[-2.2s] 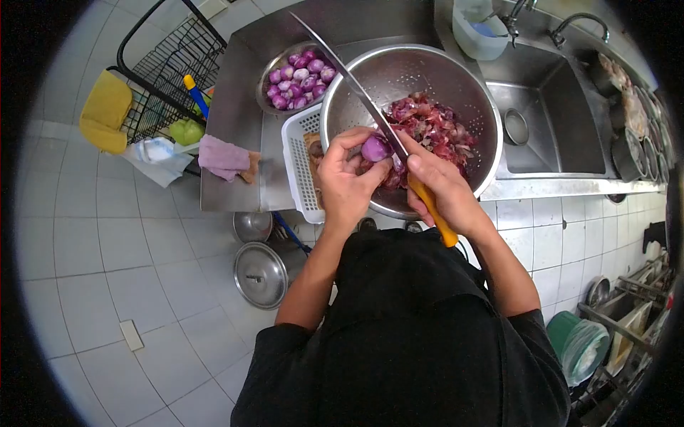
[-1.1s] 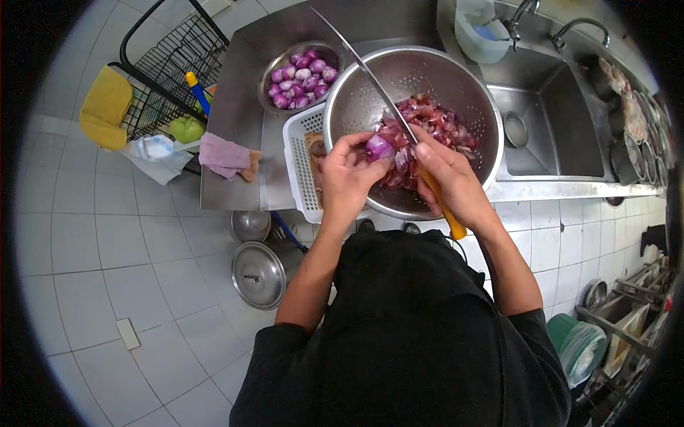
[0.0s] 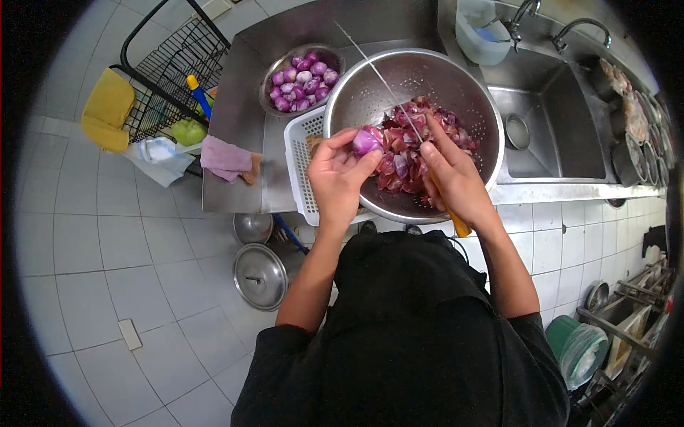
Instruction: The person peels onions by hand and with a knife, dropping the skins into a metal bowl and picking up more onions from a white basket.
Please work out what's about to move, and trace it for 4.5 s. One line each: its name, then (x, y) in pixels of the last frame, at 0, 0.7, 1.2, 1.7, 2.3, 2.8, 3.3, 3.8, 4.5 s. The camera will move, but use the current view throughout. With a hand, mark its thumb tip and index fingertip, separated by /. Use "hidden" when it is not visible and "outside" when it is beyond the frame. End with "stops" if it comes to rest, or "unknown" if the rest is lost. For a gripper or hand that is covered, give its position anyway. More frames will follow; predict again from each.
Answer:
long knife with orange handle: (411, 124) (381, 124) (383, 130) (402, 118) (380, 126) (405, 125) (361, 134) (379, 132) (385, 125)
red onion: (369, 141) (376, 149) (380, 157) (369, 140) (375, 150) (360, 146) (370, 149) (373, 149) (336, 157)
left hand: (373, 154)/(355, 131) (387, 159)/(372, 134) (391, 166)/(377, 142) (376, 154)/(358, 131) (385, 165)/(375, 137) (362, 157)/(355, 134) (372, 154)/(367, 136) (380, 158)/(370, 137) (319, 164)/(334, 140)
right hand: (427, 144)/(425, 124) (414, 155)/(401, 138) (410, 161)/(398, 140) (430, 141)/(405, 133) (404, 166)/(392, 144) (421, 149)/(420, 134) (392, 179)/(403, 137) (404, 169)/(399, 145) (408, 156)/(414, 125)

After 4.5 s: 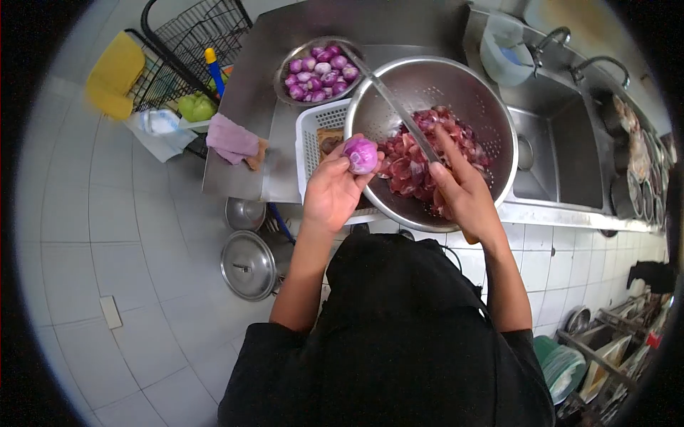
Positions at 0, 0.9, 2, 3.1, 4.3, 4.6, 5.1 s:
long knife with orange handle: (415, 130) (420, 140) (426, 134) (424, 136) (416, 150) (434, 136) (439, 125)
red onion: (361, 155) (328, 73) hidden hidden hidden hidden hidden
red onion: hidden hidden hidden (307, 105) (401, 158) (423, 162) (413, 154)
large steel colander bowl: (431, 143) (414, 132) (395, 132) (423, 139) (442, 144) stops
left hand: (343, 160)/(360, 137) (328, 63)/(330, 63) (355, 135)/(356, 131) (291, 101)/(303, 86) (416, 162)/(413, 135) (424, 173)/(426, 141) (406, 151)/(411, 134)
right hand: (434, 165)/(441, 135) (410, 171)/(425, 157) (410, 170)/(428, 155) (435, 187)/(445, 162) (444, 208)/(463, 164) (454, 174)/(452, 142) (465, 155)/(438, 142)

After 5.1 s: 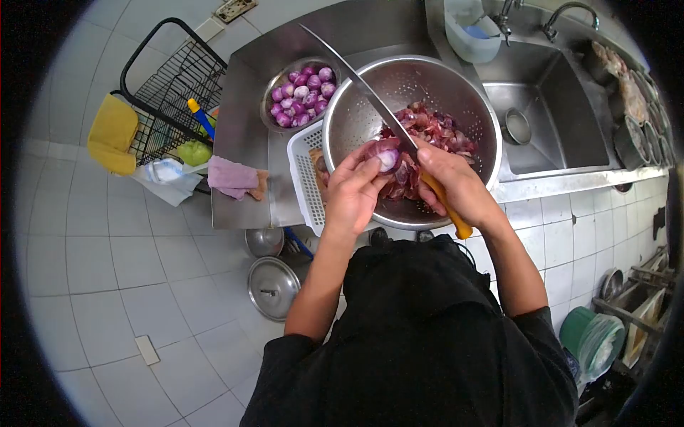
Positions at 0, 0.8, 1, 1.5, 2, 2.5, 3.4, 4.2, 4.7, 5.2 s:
long knife with orange handle: (395, 126) (398, 133) (423, 127) (416, 131) (373, 162) (382, 141) (416, 126) (346, 156) (346, 149) (378, 142)
red onion: (383, 159) (371, 163) (370, 163) (366, 158) (367, 157) (385, 164) (351, 164) (374, 153) (371, 161) (377, 172)
left hand: (373, 159)/(379, 140) (368, 163)/(375, 148) (364, 165)/(372, 149) (358, 160)/(363, 146) (360, 157)/(365, 144) (389, 178)/(385, 151) (334, 168)/(352, 151) (349, 161)/(367, 147) (356, 167)/(366, 150) (365, 183)/(372, 150)
right hand: (424, 150)/(403, 141) (422, 149)/(406, 143) (437, 143)/(422, 135) (432, 152)/(434, 134) (411, 199)/(414, 170) (403, 169)/(404, 151) (427, 140)/(423, 148) (396, 198)/(396, 148) (398, 192)/(392, 155) (406, 175)/(399, 156)

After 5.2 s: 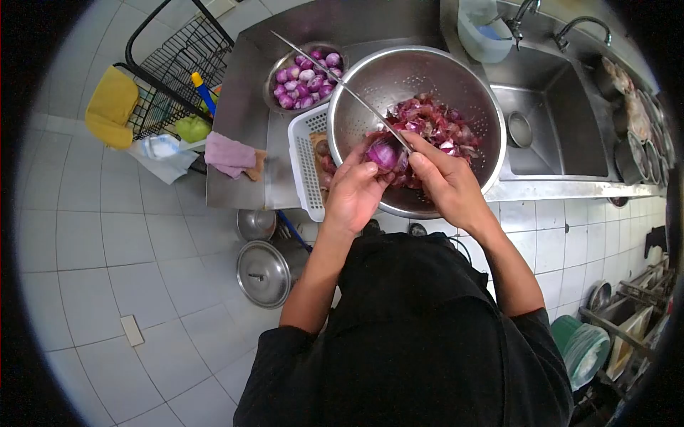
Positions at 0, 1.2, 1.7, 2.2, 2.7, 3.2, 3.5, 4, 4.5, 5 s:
long knife with orange handle: (387, 124) (404, 120) (395, 123) (408, 117) (393, 124) (393, 124) (399, 118) (401, 122) (400, 121) (421, 121)
left hand: (371, 164)/(379, 133) (391, 161)/(370, 128) (398, 164)/(380, 131) (390, 162)/(372, 127) (391, 156)/(380, 126) (396, 162)/(385, 129) (395, 161)/(386, 128) (389, 151)/(385, 127) (386, 150)/(387, 128) (378, 155)/(376, 130)
right hand: (414, 158)/(407, 140) (430, 144)/(420, 173) (419, 150)/(400, 141) (429, 140)/(412, 132) (421, 155)/(404, 136) (426, 154)/(409, 139) (428, 152)/(410, 138) (431, 150)/(412, 140) (429, 154)/(409, 140) (439, 143)/(443, 127)

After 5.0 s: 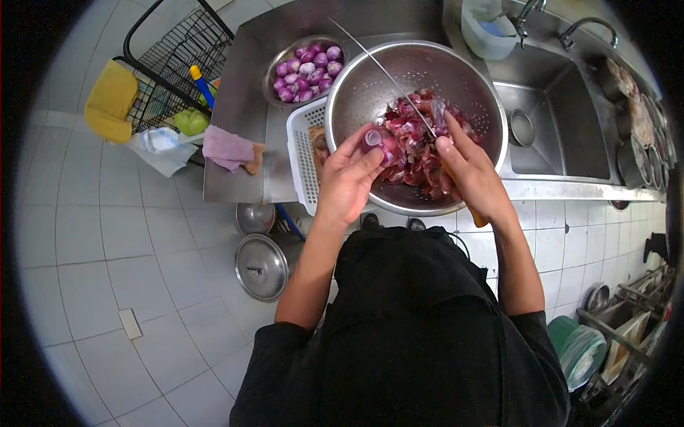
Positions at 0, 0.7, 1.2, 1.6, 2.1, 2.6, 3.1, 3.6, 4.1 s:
long knife with orange handle: (420, 116) (423, 116) (380, 121) (395, 120) (415, 113) (430, 114) (418, 104) (434, 80) (423, 109)
red onion: (378, 145) (378, 145) (384, 140) (386, 138) (393, 149) (370, 156) (378, 144) (341, 93) (282, 86)
large steel colander bowl: (417, 127) (417, 127) (417, 127) (417, 127) (417, 127) (417, 127) (399, 127) (384, 120) (368, 117)
left hand: (376, 150)/(374, 125) (390, 154)/(373, 127) (398, 151)/(378, 123) (399, 150)/(379, 119) (391, 152)/(389, 123) (353, 157)/(370, 131) (405, 152)/(395, 112) (365, 93)/(357, 94) (291, 81)/(292, 83)
right hand: (439, 140)/(443, 123) (440, 141)/(451, 125) (414, 167)/(419, 131) (416, 157)/(415, 134) (429, 144)/(421, 131) (449, 120)/(434, 134) (469, 109)/(420, 139) (450, 105)/(431, 129) (419, 151)/(415, 156)

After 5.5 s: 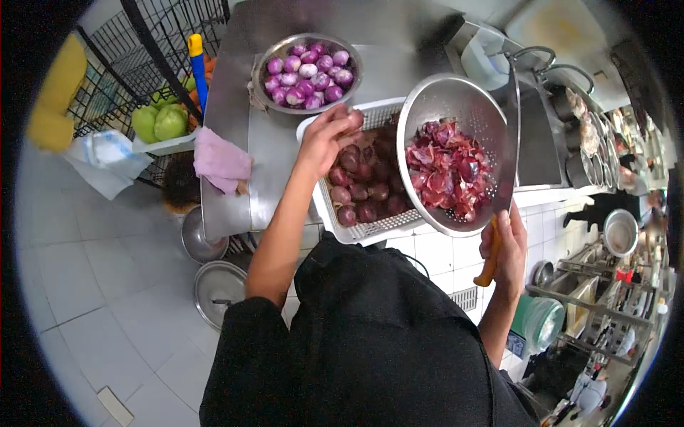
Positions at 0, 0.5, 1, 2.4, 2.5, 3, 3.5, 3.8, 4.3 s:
long knife with orange handle: (509, 173) (469, 190) (491, 192) (498, 191) (495, 193) (493, 201) (489, 202) (488, 193) (473, 166)
red onion: (349, 121) (382, 101) (460, 126) (480, 176) (483, 178) (478, 174) (481, 180) (484, 183) (474, 181)
large steel colander bowl: (456, 155) (471, 158) (482, 162) stops
left hand: (348, 120)/(346, 104) (389, 113)/(374, 88) (466, 133)/(457, 115) (479, 180)/(472, 155) (481, 182)/(478, 157) (470, 181)/(471, 161) (481, 187)/(475, 168) (486, 195)/(479, 173) (475, 192)/(471, 169)
right hand: (504, 210)/(498, 192) (484, 217)/(479, 187) (512, 231)/(512, 201) (518, 223)/(495, 202) (515, 225)/(495, 202) (514, 234)/(499, 205) (507, 241)/(506, 205) (501, 231)/(509, 193) (491, 205)/(493, 167)

